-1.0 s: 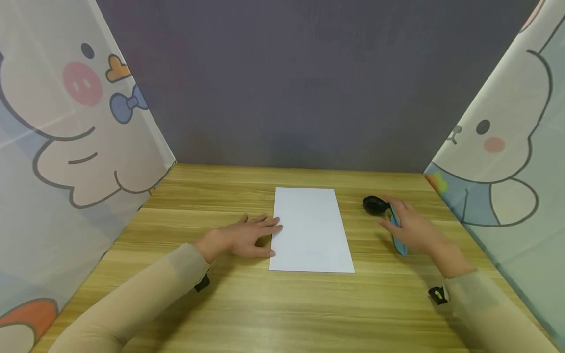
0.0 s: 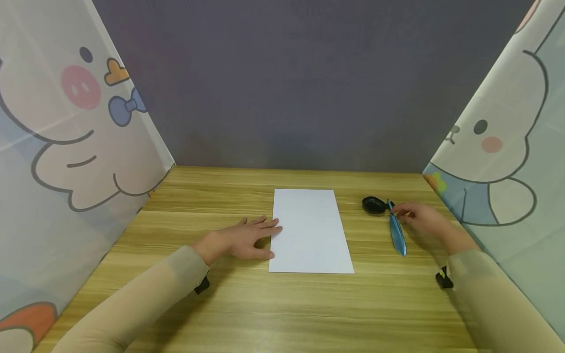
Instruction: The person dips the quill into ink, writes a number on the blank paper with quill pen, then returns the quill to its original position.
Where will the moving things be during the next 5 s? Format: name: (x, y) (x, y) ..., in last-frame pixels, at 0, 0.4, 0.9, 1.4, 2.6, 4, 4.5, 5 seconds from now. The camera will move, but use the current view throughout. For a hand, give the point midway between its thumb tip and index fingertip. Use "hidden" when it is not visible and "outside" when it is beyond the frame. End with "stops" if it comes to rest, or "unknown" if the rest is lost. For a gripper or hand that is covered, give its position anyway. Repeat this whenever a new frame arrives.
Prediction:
blue feather quill pen: (396, 230) (396, 231) (401, 228) (398, 213) (409, 179) (400, 178) (400, 175) (386, 170)
right hand: (400, 217) (397, 219) (404, 217) (401, 210) (395, 193) (388, 194) (387, 191) (371, 185)

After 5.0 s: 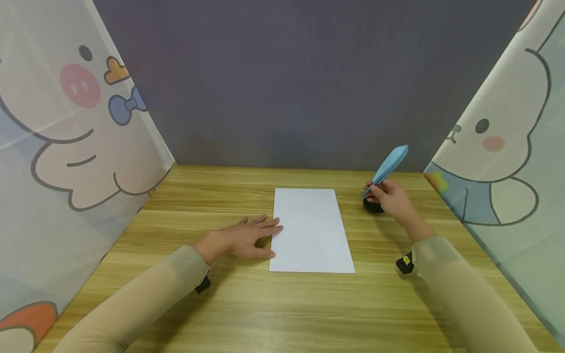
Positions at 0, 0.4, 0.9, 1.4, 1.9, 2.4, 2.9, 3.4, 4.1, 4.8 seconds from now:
blue feather quill pen: (387, 170) (370, 166) (351, 165) (341, 164) (337, 164) (334, 163) (330, 163) stops
right hand: (372, 184) (356, 182) (339, 182) (330, 180) (325, 180) (323, 179) (320, 180) stops

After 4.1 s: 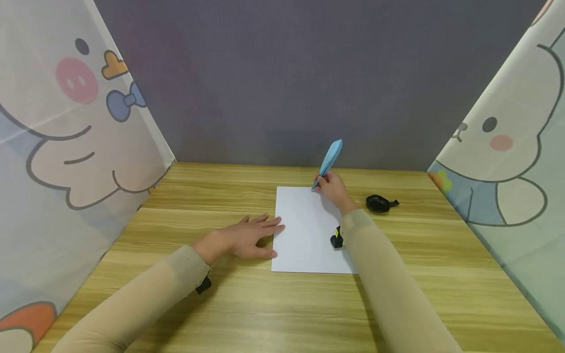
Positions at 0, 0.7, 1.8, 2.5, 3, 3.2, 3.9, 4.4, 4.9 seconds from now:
blue feather quill pen: (328, 162) (329, 162) (322, 163) (316, 165) (312, 167) (311, 168) (305, 171) (303, 173) (299, 175)
right hand: (319, 177) (320, 177) (313, 181) (307, 183) (303, 186) (301, 187) (297, 190) (294, 192) (292, 196)

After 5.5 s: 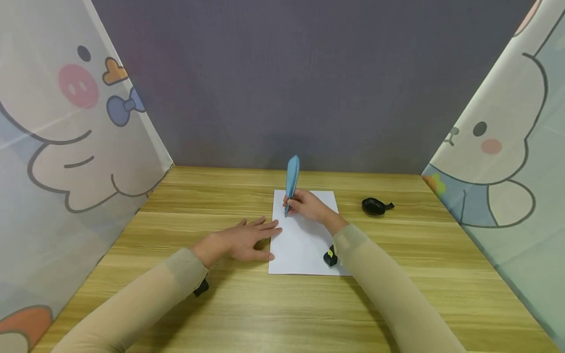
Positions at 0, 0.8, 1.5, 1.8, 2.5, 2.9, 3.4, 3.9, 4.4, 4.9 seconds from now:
blue feather quill pen: (291, 181) (290, 185) (287, 190) (287, 192) (286, 198) (288, 202) (291, 207) (295, 210) (299, 213) (306, 216)
right hand: (285, 203) (283, 208) (282, 213) (282, 215) (282, 223) (284, 227) (287, 233) (291, 237) (296, 241) (303, 243)

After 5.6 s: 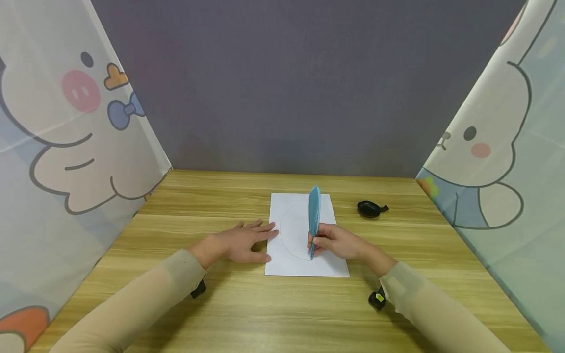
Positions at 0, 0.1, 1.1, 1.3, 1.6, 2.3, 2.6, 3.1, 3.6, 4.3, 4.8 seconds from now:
blue feather quill pen: (314, 219) (316, 219) (330, 214) (332, 212) (334, 210) (337, 202) (337, 199) (335, 195) (332, 191) (324, 186) (318, 185)
right hand: (311, 245) (314, 245) (328, 239) (330, 238) (331, 236) (335, 227) (334, 224) (333, 217) (329, 212) (320, 207) (315, 205)

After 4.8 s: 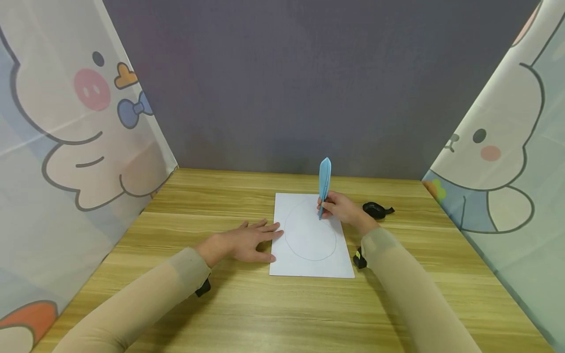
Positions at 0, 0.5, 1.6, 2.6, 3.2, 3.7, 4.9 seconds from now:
blue feather quill pen: (324, 185) (317, 184) (304, 184) (294, 186) (288, 188) (289, 188) (348, 188)
right hand: (321, 206) (314, 205) (300, 206) (289, 208) (284, 211) (284, 210) (341, 210)

